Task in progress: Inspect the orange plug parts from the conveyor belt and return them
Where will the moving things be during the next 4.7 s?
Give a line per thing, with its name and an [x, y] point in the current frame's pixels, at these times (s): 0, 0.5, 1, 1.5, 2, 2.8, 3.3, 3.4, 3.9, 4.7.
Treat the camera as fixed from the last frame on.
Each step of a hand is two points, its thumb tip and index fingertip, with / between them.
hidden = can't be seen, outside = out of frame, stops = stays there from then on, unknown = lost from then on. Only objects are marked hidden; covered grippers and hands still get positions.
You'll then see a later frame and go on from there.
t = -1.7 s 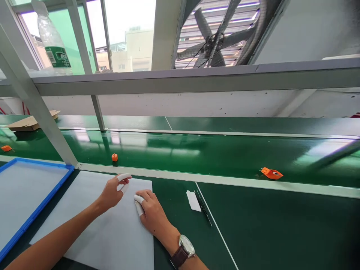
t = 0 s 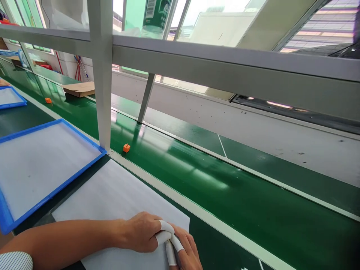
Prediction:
orange plug part: outside outside outside outside outside [239, 219] [188, 210] [176, 212] [150, 229] [148, 234]
left hand: [158, 237]/[166, 239] [162, 240]/[168, 240] [161, 239]/[169, 240] [161, 235]/[168, 241] [164, 230]/[171, 237] [165, 234]/[170, 241] [178, 238]/[177, 244] [177, 236]/[181, 240] [151, 256]/[159, 252] [154, 239]/[153, 233]
right hand: [174, 246]/[166, 228] [174, 246]/[165, 229] [175, 246]/[165, 229] [178, 248]/[165, 227] [173, 250]/[165, 229] [262, 241]/[262, 220] [190, 230]/[198, 209] [175, 235]/[185, 211] [160, 258]/[157, 239] [159, 257]/[159, 248]

